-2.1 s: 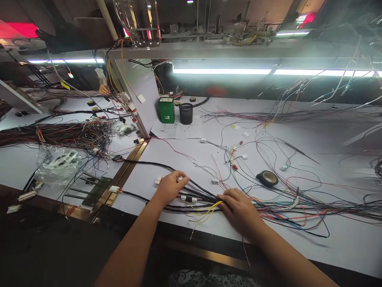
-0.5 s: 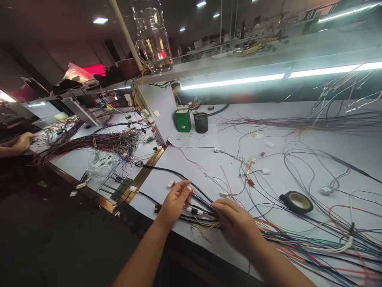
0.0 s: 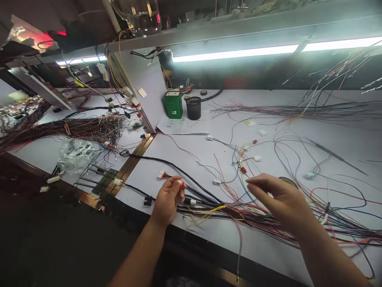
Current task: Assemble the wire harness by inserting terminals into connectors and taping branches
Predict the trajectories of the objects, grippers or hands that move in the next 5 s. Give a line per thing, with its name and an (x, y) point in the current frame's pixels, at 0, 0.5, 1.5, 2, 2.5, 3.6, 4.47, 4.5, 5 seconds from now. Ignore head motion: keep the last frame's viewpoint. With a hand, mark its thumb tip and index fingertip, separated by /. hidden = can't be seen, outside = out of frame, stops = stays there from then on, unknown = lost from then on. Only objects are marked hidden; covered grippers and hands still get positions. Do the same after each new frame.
multicolored wire harness: (245, 214) (240, 213) (249, 214) (253, 216) (253, 218) (249, 217) (232, 215) stops
small white connector: (180, 183) (180, 181) hidden hidden hidden (200, 184) (189, 182) (189, 183) (190, 185)
left hand: (178, 181)/(181, 178) (181, 180)/(182, 176) (226, 204)/(231, 203) (223, 204)/(228, 210) (221, 204)/(227, 204) (202, 186)/(202, 186) (191, 186)/(192, 177) (191, 185)/(191, 177) (190, 185)/(192, 181)
right hand: (250, 188)/(246, 186) (223, 208)/(219, 213) (233, 205)/(234, 191) (234, 206)/(233, 197) (234, 203)/(233, 203) (227, 207)/(222, 209) (204, 191)/(200, 188) (205, 192)/(200, 188) (203, 193)/(199, 192)

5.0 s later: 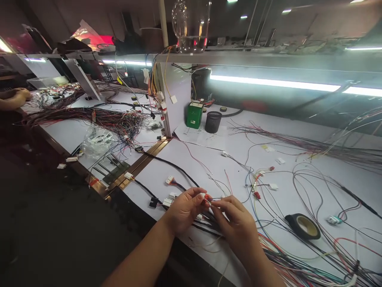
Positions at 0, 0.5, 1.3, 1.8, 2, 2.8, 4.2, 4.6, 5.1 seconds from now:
multicolored wire harness: (245, 239) (244, 237) (243, 233) (254, 234) (256, 235) (250, 236) (251, 237) (251, 240) (249, 244)
small white connector: (203, 196) (204, 196) (206, 199) (209, 200) (208, 200) (208, 199) (202, 197) (205, 193) (197, 183)
left hand: (203, 196)/(205, 193) (205, 198)/(206, 193) (206, 201)/(207, 195) (210, 203)/(208, 196) (210, 204)/(208, 195) (207, 202)/(208, 195) (207, 200)/(211, 197) (211, 198)/(214, 189) (200, 184)/(202, 181)
right hand: (215, 208)/(211, 206) (218, 209)/(216, 212) (220, 210)/(217, 212) (218, 209)/(216, 210) (218, 209)/(215, 209) (216, 208)/(215, 210) (211, 206)/(205, 204) (222, 207)/(217, 194) (222, 224)/(214, 214)

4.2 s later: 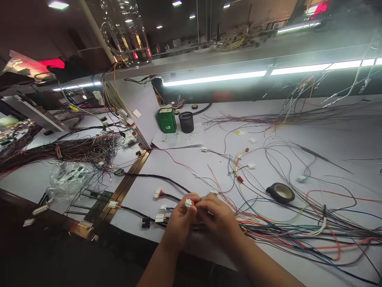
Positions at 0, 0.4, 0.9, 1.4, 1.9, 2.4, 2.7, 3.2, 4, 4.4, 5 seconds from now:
multicolored wire harness: (239, 226) (238, 229) (241, 232) (243, 232) (243, 233) (241, 236) (242, 238) (240, 236) (238, 238) stops
small white connector: (189, 203) (188, 200) (182, 191) (182, 195) (182, 194) (181, 197) (181, 198) (185, 201) (184, 203) (184, 204) (189, 211)
left hand: (193, 205)/(198, 200) (194, 202)/(197, 191) (183, 191)/(187, 186) (182, 197)/(185, 189) (182, 195)/(185, 187) (179, 195)/(185, 194) (181, 198)/(184, 197) (186, 201)/(190, 195) (186, 203)/(190, 197) (187, 203)/(191, 197) (192, 207)/(194, 202)
right hand: (199, 209)/(193, 209) (208, 206)/(201, 195) (215, 221)/(206, 214) (225, 208)/(214, 193) (256, 236)/(248, 236) unknown

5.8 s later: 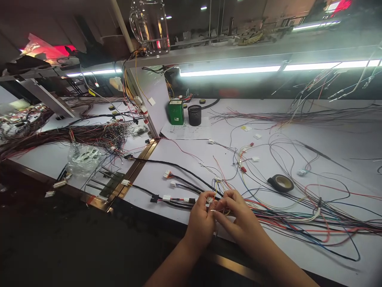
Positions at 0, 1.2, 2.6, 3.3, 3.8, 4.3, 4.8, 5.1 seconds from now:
small white connector: (209, 202) (199, 192) (203, 179) (197, 174) (193, 179) (193, 180) (198, 182) (200, 183)
left hand: (216, 202)/(214, 195) (198, 192)/(200, 187) (209, 182)/(212, 177) (198, 175)/(200, 171) (192, 177)/(196, 174) (194, 180)/(197, 174) (199, 183)/(200, 177) (200, 184)/(202, 178)
right hand: (217, 212)/(215, 211) (211, 196)/(209, 199) (234, 227)/(227, 225) (226, 202)/(225, 205) (236, 185)/(237, 184) (258, 171)/(259, 169) (224, 172)/(220, 170) (218, 187)/(213, 181)

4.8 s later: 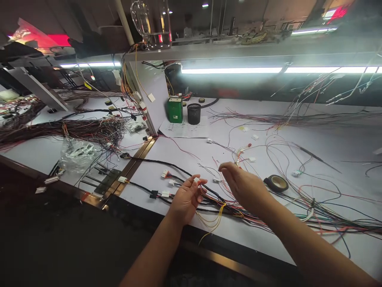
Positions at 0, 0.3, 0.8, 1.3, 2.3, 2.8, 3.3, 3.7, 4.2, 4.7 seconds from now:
small white connector: (196, 180) (198, 182) (200, 185) (202, 185) (205, 186) (199, 188) (202, 191) (204, 192) (203, 191) (201, 188)
left hand: (198, 182)/(199, 175) (199, 183)/(200, 176) (201, 186)/(201, 180) (202, 187)/(203, 181) (205, 189)/(205, 182) (200, 191)/(203, 184) (203, 194)/(206, 190) (205, 195)/(208, 191) (205, 193)/(207, 190) (202, 190)/(204, 186)
right hand: (223, 171)/(219, 169) (216, 186)/(212, 180) (215, 190)/(215, 195) (216, 191)/(216, 195) (213, 191)/(212, 194) (222, 179)/(229, 185) (242, 191)/(239, 191) (241, 198)/(239, 199) (258, 185)/(258, 188) (259, 179)/(253, 176)

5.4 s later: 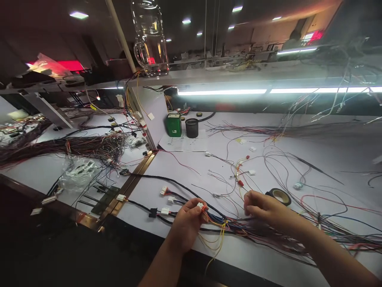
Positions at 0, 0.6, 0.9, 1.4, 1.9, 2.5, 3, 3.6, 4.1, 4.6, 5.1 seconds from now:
small white connector: (200, 206) (200, 205) (202, 204) (202, 206) (203, 207) (194, 206) (189, 213) (188, 205) stops
left hand: (201, 209)/(203, 205) (201, 207)/(202, 200) (201, 207)/(203, 199) (203, 208)/(204, 201) (205, 209)/(207, 205) (198, 212)/(198, 203) (190, 213)/(195, 212) (188, 205)/(191, 202) (187, 203)/(189, 201) (189, 206)/(190, 202) (191, 207)/(191, 203)
right hand: (247, 208)/(246, 210) (219, 205)/(213, 205) (218, 209)/(216, 212) (219, 208)/(219, 214) (213, 208)/(213, 213) (204, 215)/(197, 213) (230, 201)/(230, 204) (225, 195)/(221, 194) (201, 212)/(200, 214) (201, 210)/(201, 213) (197, 210)/(197, 212)

